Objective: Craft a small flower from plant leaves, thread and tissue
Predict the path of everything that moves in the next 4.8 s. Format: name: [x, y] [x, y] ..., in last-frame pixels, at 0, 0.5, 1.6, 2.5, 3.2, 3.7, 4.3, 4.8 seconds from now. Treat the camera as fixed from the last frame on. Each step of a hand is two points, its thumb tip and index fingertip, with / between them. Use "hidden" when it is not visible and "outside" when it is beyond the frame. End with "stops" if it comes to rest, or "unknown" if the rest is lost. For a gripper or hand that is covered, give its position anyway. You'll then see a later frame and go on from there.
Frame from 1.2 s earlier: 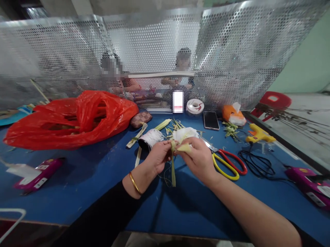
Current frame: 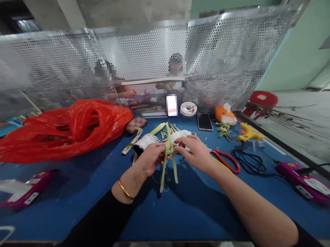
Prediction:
left hand: [173, 147]/[176, 148] [172, 148]/[174, 151] [169, 146]/[173, 147] [165, 145]/[174, 144] [164, 138]/[173, 145] [170, 140]/[175, 145] [165, 141]/[169, 143] [167, 143]/[171, 145]
right hand: [176, 147]/[174, 146] [180, 152]/[175, 147] [188, 141]/[178, 139] [188, 142]/[179, 141] [185, 145]/[175, 139] [182, 146]/[175, 141] [179, 143]/[180, 144] [176, 147]/[176, 146]

